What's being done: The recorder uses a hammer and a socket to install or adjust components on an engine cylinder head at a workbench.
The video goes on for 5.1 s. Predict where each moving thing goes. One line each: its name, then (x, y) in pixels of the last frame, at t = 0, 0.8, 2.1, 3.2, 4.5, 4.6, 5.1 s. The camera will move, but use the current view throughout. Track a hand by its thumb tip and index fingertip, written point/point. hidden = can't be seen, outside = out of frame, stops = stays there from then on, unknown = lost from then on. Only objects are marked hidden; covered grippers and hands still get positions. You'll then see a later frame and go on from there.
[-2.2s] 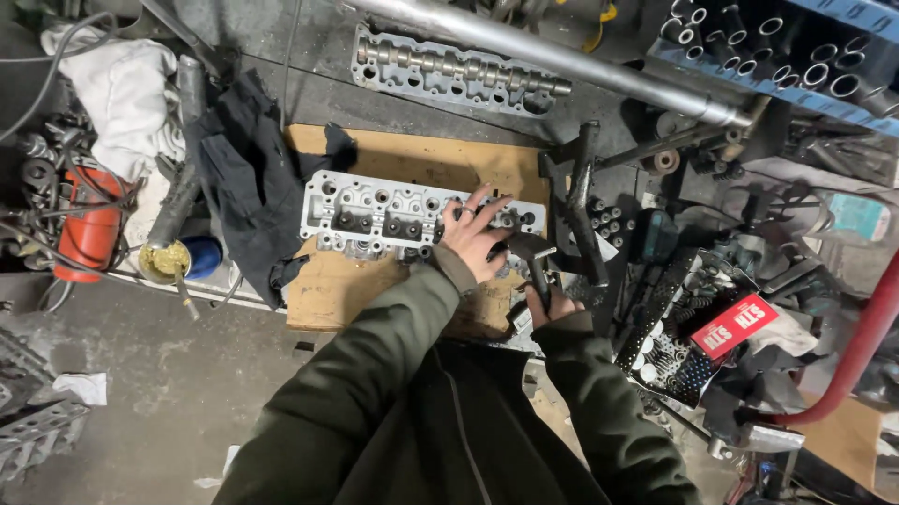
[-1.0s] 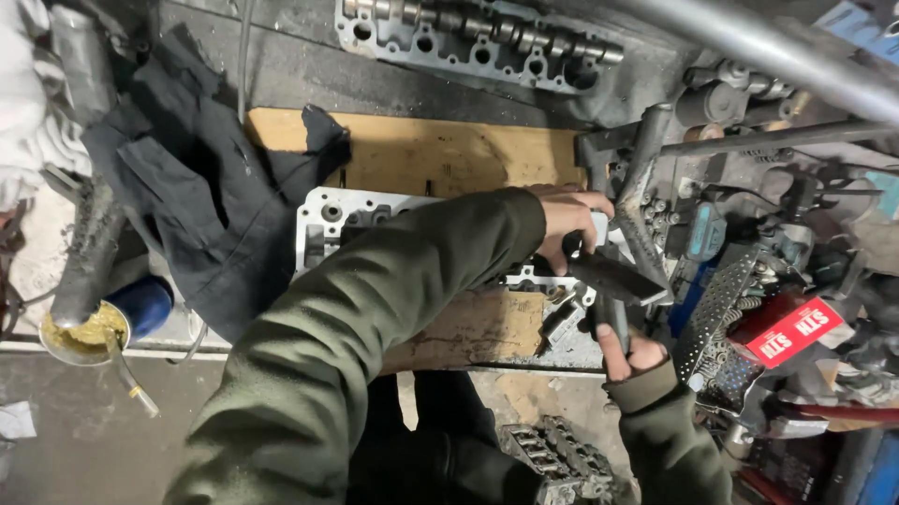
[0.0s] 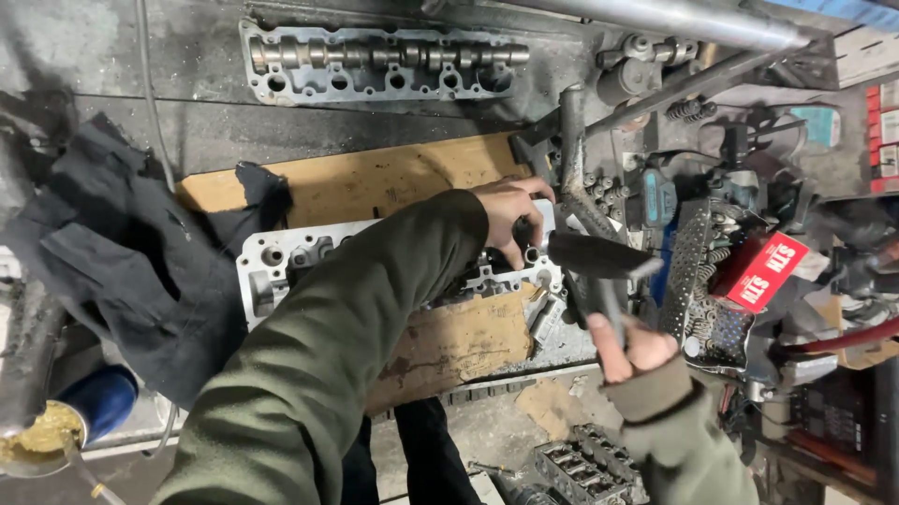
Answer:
black steel hammer: (601, 274) (585, 272) (605, 268) (569, 273) (652, 350) (649, 353) (641, 348)
deep metal socket: (527, 248) (529, 240) (523, 241) (522, 242) (500, 249) (504, 250) (509, 250)
left hand: (514, 263)/(535, 241) (516, 264)/(536, 239) (512, 259)/(530, 237) (507, 262)/(526, 242) (502, 266)/(500, 237) (505, 265)/(503, 237) (503, 266)/(514, 238)
right hand: (606, 348)/(597, 321) (585, 315)/(594, 319) (588, 314)/(601, 313) (565, 322)/(577, 311) (617, 386)/(619, 417) (611, 389)/(614, 414) (602, 381)/(604, 391)

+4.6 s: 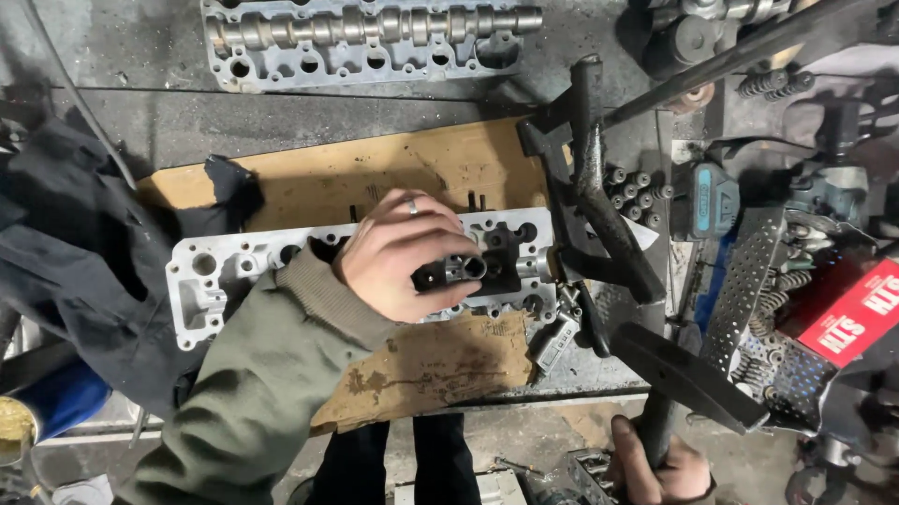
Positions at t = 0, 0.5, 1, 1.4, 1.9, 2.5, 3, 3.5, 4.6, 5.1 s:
black steel hammer: (676, 389) (676, 373) (679, 379) (599, 337) (531, 290) (585, 301) (552, 290) (592, 299) hidden (635, 368)
deep metal socket: (471, 267) (474, 268) (478, 279) (474, 276) (452, 273) (471, 281) (466, 269) (478, 271) (382, 291) (445, 280)
left hand: (472, 284)/(470, 251) (466, 287)/(482, 253) (473, 292)/(480, 268) (461, 300)/(466, 278) (459, 295)/(464, 276) (459, 292)/(466, 272) (462, 289)/(468, 266) (469, 295)/(479, 272) (387, 314)/(385, 274) (440, 298)/(445, 267)
right hand: (621, 426)/(623, 455) (621, 406)/(624, 418) (623, 411)/(628, 410) (583, 385)/(591, 379) (547, 360)/(569, 338) (562, 363)/(559, 346) (549, 349)/(560, 344) (560, 361)/(567, 351) unknown

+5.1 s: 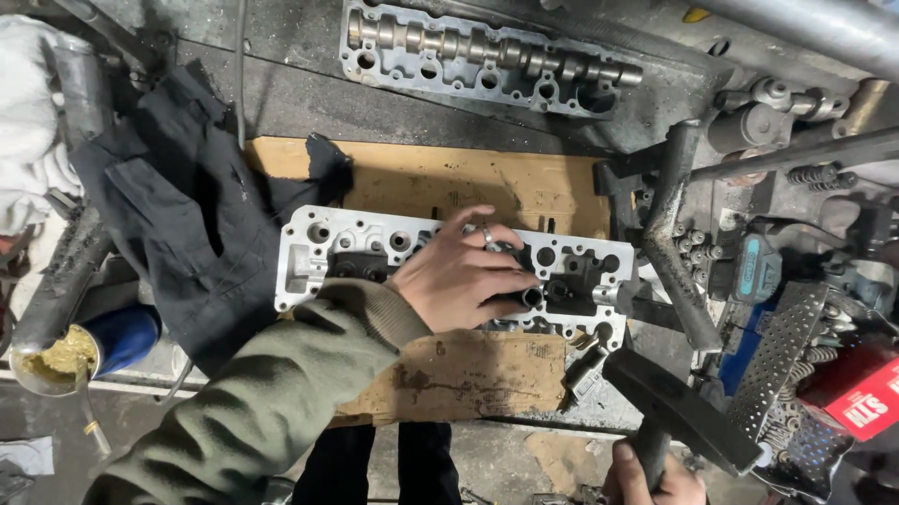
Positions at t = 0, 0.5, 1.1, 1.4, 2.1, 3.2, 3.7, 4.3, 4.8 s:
black steel hammer: (671, 417) (564, 303) (561, 303) (635, 300) (561, 303) (627, 328) (713, 444) (635, 382) (510, 291)
deep metal socket: (528, 296) (502, 279) (494, 280) (516, 268) (500, 274) (511, 286) (437, 259) (450, 266) (442, 270)
left hand: (521, 312)/(529, 284) (504, 302)/(509, 281) (501, 286)/(509, 265) (501, 288)/(507, 268) (497, 305)/(501, 282) (502, 308)/(501, 280) (435, 289)/(438, 247) (447, 287)/(448, 252) (440, 285)/(441, 258)
right hand: (623, 443)/(620, 461) (572, 363)/(573, 344) (567, 355)/(579, 345) (590, 365)/(602, 361) (563, 366)/(578, 361) (597, 389)/(596, 395) (623, 444)/(617, 451) (601, 426)/(584, 451) (532, 379)/(514, 347)

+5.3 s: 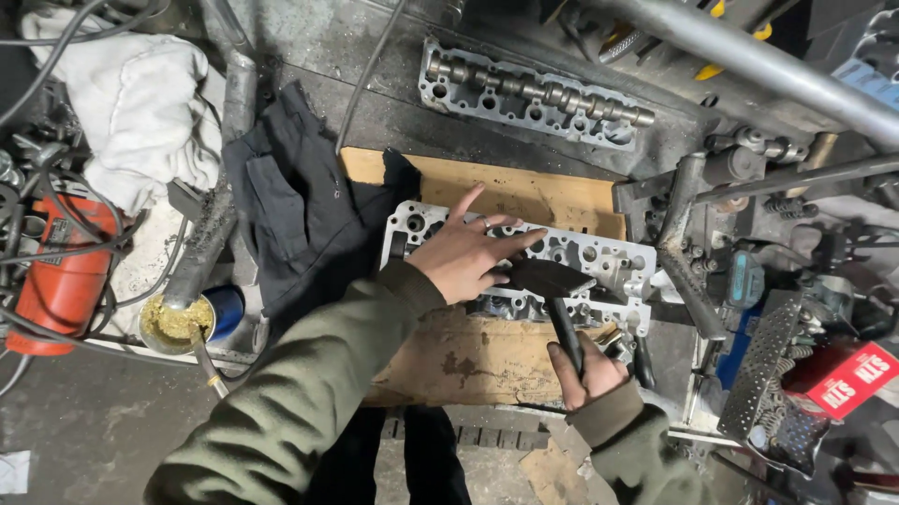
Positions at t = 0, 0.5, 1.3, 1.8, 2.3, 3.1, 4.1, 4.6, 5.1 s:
black steel hammer: (555, 296) (687, 311) (558, 290) (554, 288) (557, 282) (550, 287) (542, 310) (676, 355) (679, 351)
deep metal socket: (503, 269) (515, 266) (503, 263) (502, 267) (500, 257) (495, 270) (487, 277) (518, 279) (497, 284)
left hand: (506, 282)/(546, 229) (509, 285)/(542, 220) (505, 285)/(544, 219) (502, 289)/(543, 223) (501, 277)/(546, 206) (503, 285)/(541, 211) (497, 291)/(540, 231) (518, 300)/(508, 274) (500, 300)/(491, 274)
right hand: (554, 351)/(561, 346) (610, 365)/(613, 366) (563, 350)/(573, 352) (551, 349)/(559, 353) (552, 340)/(562, 337) (559, 344)/(567, 350) (551, 364)/(563, 351) (643, 398)/(638, 394) (650, 399)/(650, 409)

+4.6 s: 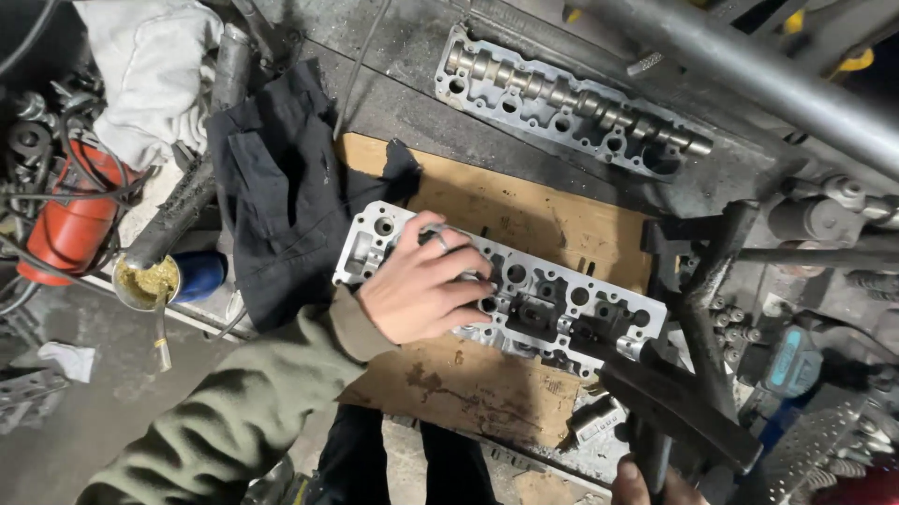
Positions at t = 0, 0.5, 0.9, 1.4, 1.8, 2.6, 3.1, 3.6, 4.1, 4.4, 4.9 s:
black steel hammer: (670, 417) (677, 412) (505, 322) (502, 302) (496, 313) (546, 326) (536, 311) (513, 301) (510, 296) (511, 293) (517, 284)
deep metal socket: (485, 303) (460, 305) (447, 303) (444, 307) (435, 315) (449, 304) (447, 305) (441, 309) (434, 312) (449, 316) (460, 299)
left hand: (479, 326)/(474, 296) (459, 322)/(455, 293) (455, 319)/(448, 292) (459, 312)/(447, 293) (459, 314)/(448, 292) (458, 309)/(443, 291) (458, 307)/(440, 290) (460, 313)/(438, 297) (456, 313)/(437, 301) (470, 315)/(433, 263) (489, 307)/(424, 255)
right hand: (620, 456)/(618, 449) (630, 458)/(630, 469) (535, 382)/(546, 356) (529, 374)/(539, 362) (524, 372)/(544, 354) (544, 386)/(556, 365) (546, 378)/(557, 358) (543, 374)/(553, 360) (548, 355)/(551, 335) (546, 349)/(558, 337) (555, 350)/(568, 344)

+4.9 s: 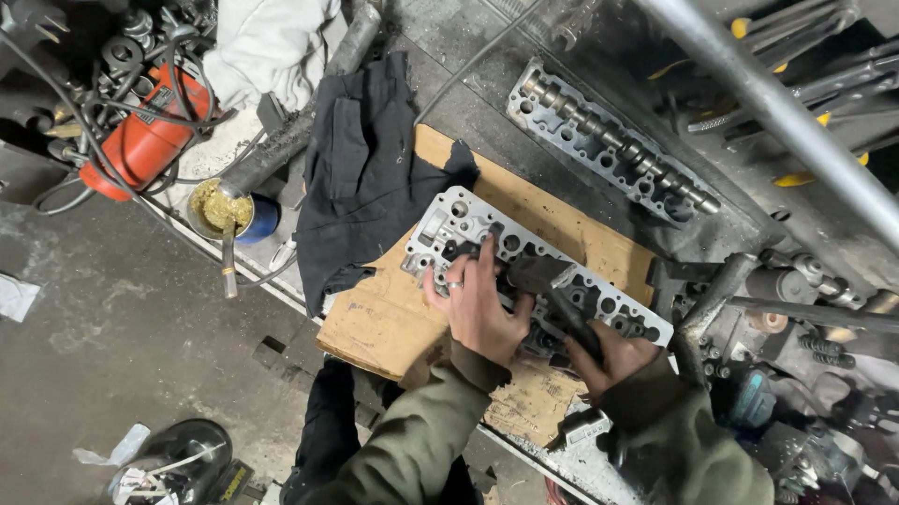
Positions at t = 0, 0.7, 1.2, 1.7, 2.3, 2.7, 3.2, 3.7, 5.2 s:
black steel hammer: (551, 288) (597, 312) (577, 313) (661, 330) (610, 326) (568, 308) (516, 285) (514, 279) (525, 281)
deep metal socket: (507, 285) (515, 282) (512, 288) (491, 251) (470, 245) (479, 260) (463, 269) (476, 292) (479, 280)
left hand: (528, 300)/(488, 238) (528, 295)/(494, 236) (528, 299)/(497, 237) (496, 270)/(481, 209) (470, 264)/(468, 198) (473, 275)/(487, 211) (471, 281)/(483, 215) (496, 296)/(465, 238) (497, 277)/(473, 266)
right hand: (573, 351)/(583, 350) (594, 359)/(603, 340) (588, 366)/(595, 351) (644, 381)/(657, 369) (609, 375)/(619, 358) (574, 358)/(587, 353) (532, 337)/(545, 330) (531, 337)/(547, 323) (547, 339)/(555, 327)

